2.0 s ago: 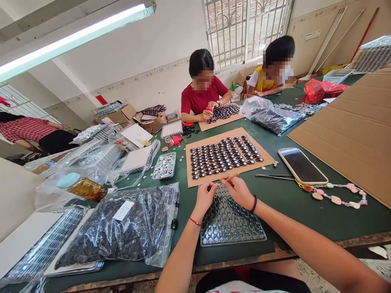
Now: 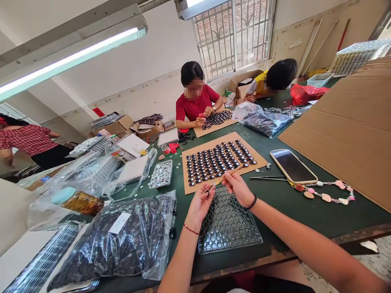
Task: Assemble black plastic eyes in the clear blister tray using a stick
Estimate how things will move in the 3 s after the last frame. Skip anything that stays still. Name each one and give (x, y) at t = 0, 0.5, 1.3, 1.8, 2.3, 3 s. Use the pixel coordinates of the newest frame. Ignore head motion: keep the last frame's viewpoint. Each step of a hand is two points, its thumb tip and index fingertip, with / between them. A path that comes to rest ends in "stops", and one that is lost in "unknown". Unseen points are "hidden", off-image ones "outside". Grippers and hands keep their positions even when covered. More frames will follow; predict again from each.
wooden stick with yellow tip: (227, 177) (226, 182) (226, 187) (224, 188) (228, 178) (229, 173)
left hand: (208, 192)/(207, 185) (217, 192)/(215, 194) (219, 195)/(217, 189) (219, 194)/(218, 190) (214, 188)/(214, 186) (214, 144)/(213, 144)
right hand: (226, 173)/(224, 178) (224, 179)/(223, 183) (221, 188)/(218, 191) (220, 191)/(217, 193) (229, 170)/(229, 175) (231, 165)/(226, 175)

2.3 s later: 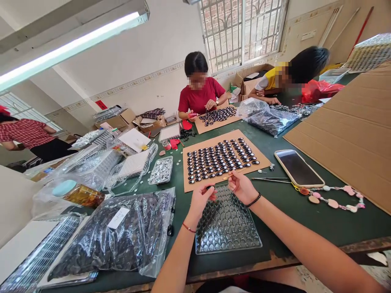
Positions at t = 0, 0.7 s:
left hand: (213, 187)/(214, 185) (215, 140)/(215, 141)

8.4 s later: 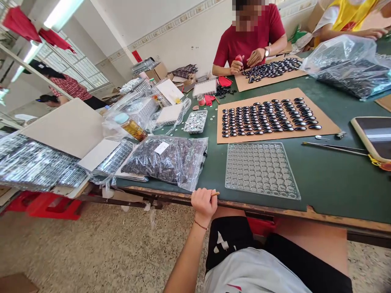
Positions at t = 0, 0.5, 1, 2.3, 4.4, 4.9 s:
wooden stick with yellow tip: (211, 195) (215, 198) hidden (356, 116) (349, 111) hidden
left hand: (214, 191)/(213, 198) (214, 195)/(213, 201) (222, 195)/(229, 194) (232, 174)/(233, 169) unknown

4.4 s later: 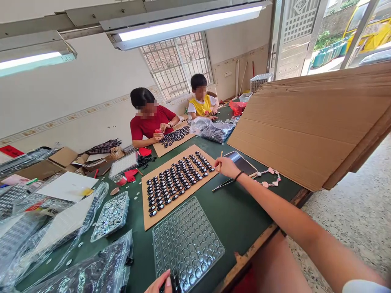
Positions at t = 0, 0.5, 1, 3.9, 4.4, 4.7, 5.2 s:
wooden stick with yellow tip: (221, 160) hidden hidden (238, 213) (236, 214) (235, 215) (234, 217)

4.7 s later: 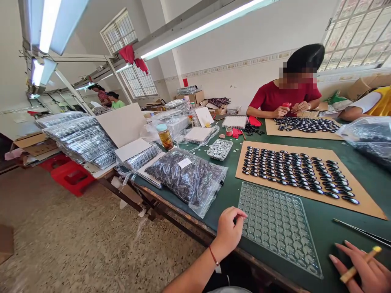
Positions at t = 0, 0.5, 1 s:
wooden stick with yellow tip: (361, 262) (358, 261) (338, 267)
left hand: (241, 217)/(248, 220) (220, 196)/(221, 189) (228, 182)/(226, 174)

